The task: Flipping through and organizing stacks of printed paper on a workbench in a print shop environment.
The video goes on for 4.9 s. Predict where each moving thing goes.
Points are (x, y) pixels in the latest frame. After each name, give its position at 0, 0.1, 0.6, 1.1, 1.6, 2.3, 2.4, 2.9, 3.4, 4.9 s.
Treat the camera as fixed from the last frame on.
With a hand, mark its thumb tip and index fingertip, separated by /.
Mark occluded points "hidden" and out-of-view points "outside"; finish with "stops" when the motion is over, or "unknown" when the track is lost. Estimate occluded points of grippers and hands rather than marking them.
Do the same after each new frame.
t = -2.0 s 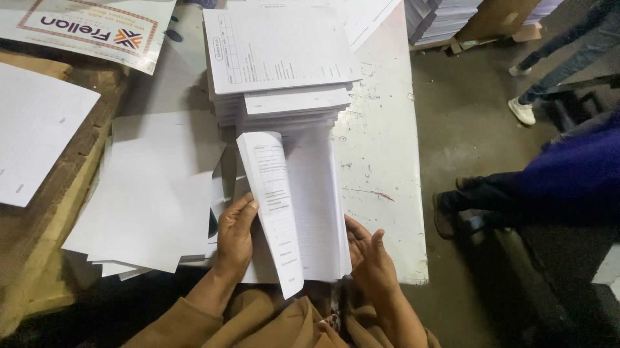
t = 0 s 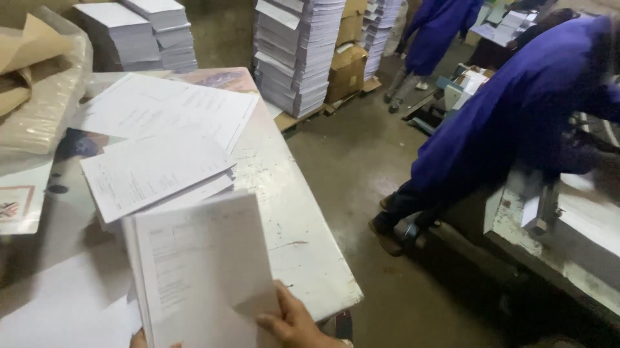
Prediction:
sheaf of printed white forms: (205, 280) (195, 257) (224, 280) (214, 282) (217, 271) (212, 263) (208, 259) (220, 280) (219, 279) (225, 278)
left hand: (168, 312)/(155, 292) (171, 312)/(152, 294) (174, 290)/(153, 281) (180, 284)/(153, 269) (186, 280)/(156, 266) (184, 292)/(172, 274) (181, 292)/(169, 279) (208, 293)/(186, 268) (236, 283)/(235, 273) (214, 280)/(217, 274)
right hand: (259, 315)/(255, 289) (265, 293)/(264, 266) (265, 269)/(266, 246) (247, 268)/(252, 252) (238, 268)/(243, 248) (243, 281)/(249, 258) (246, 284)/(251, 270) (252, 293)/(253, 280) (261, 292)/(276, 295) outside/(226, 289)

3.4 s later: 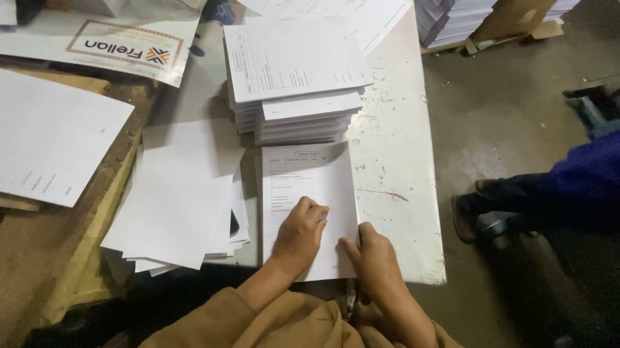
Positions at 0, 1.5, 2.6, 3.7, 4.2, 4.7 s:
left hand: (324, 221)/(325, 211) (308, 212)/(310, 207) (296, 216)/(304, 208) (295, 219)/(303, 223) (294, 219)/(305, 214) (292, 218)/(288, 236)
right hand: (344, 239)/(359, 248) (306, 304)/(318, 227) (406, 228)/(348, 218) stops

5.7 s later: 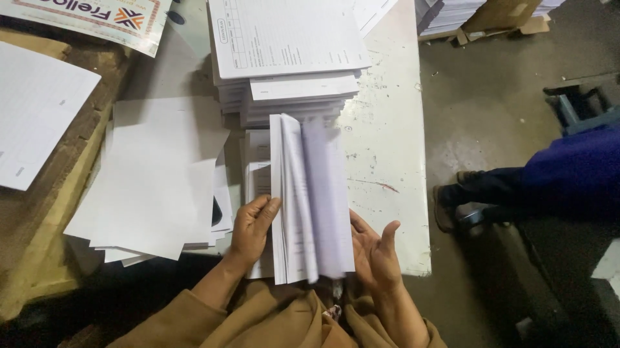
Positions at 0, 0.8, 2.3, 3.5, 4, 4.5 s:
sheaf of printed white forms: (310, 200) (312, 200) (299, 200) (312, 188) (319, 181) (323, 109)
left hand: (277, 201)/(265, 223) (279, 201)/(279, 216) (287, 209)/(301, 214) (281, 192)/(251, 163) (288, 202)/(262, 176) (281, 121)/(269, 109)
right hand: (398, 222)/(338, 207) (397, 222)/(338, 206) (391, 219)/(334, 207) (336, 205)/(347, 189) (331, 202)/(351, 185) (359, 155)/(366, 145)

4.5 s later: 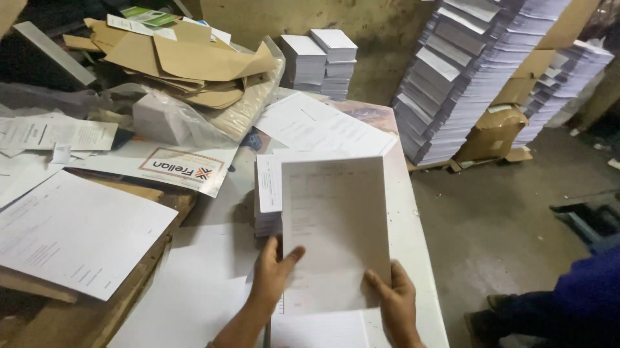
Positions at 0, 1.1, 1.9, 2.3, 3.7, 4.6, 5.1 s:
sheaf of printed white forms: (335, 234) (312, 182) stops
sheaf of printed white forms: (320, 331) (320, 331) (320, 331) (320, 331) (320, 331) (325, 306) (328, 307)
left hand: (303, 246)/(294, 236) (273, 228)/(268, 203) (326, 326)/(331, 315) (319, 332)/(324, 315) (329, 318)/(333, 305) (327, 310)/(317, 309) (326, 316)/(311, 316)
right hand: (368, 272)/(373, 263) (346, 194)/(365, 190) outside outside outside outside outside

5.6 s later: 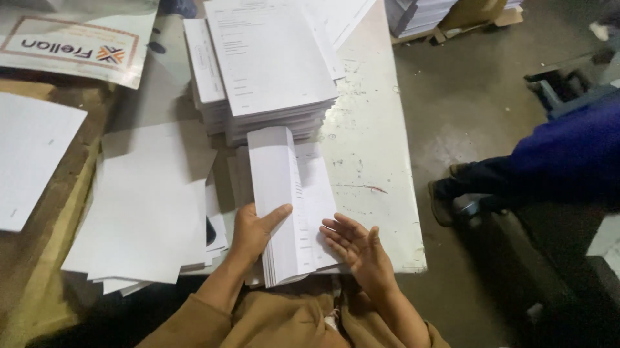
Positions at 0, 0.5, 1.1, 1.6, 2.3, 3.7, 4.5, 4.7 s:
left hand: (289, 208)/(287, 205) (290, 209)/(290, 205) (290, 209)/(280, 223) (289, 209)/(289, 206) (286, 207)/(288, 208) (287, 211)/(290, 209) (284, 210)/(291, 207) (286, 208)/(289, 217)
right hand: (377, 228)/(335, 219) (391, 225)/(339, 217) stops

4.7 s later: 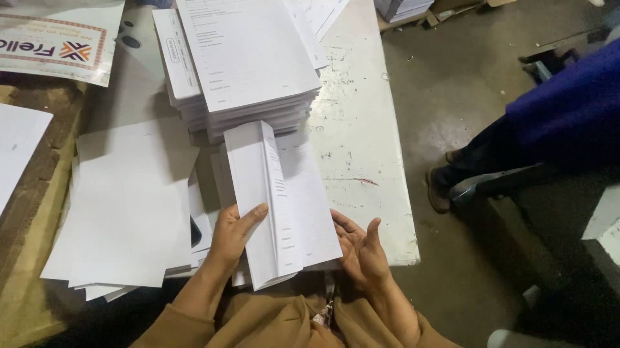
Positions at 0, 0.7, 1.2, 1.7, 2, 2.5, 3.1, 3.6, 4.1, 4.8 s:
left hand: (267, 206)/(271, 214) (266, 210)/(271, 206) (267, 210)/(271, 207) (266, 210)/(243, 226) (265, 209)/(251, 224) (264, 210)/(270, 206) (267, 210)/(254, 226) (264, 210)/(240, 230) (261, 210)/(251, 230) (258, 211)/(270, 214)

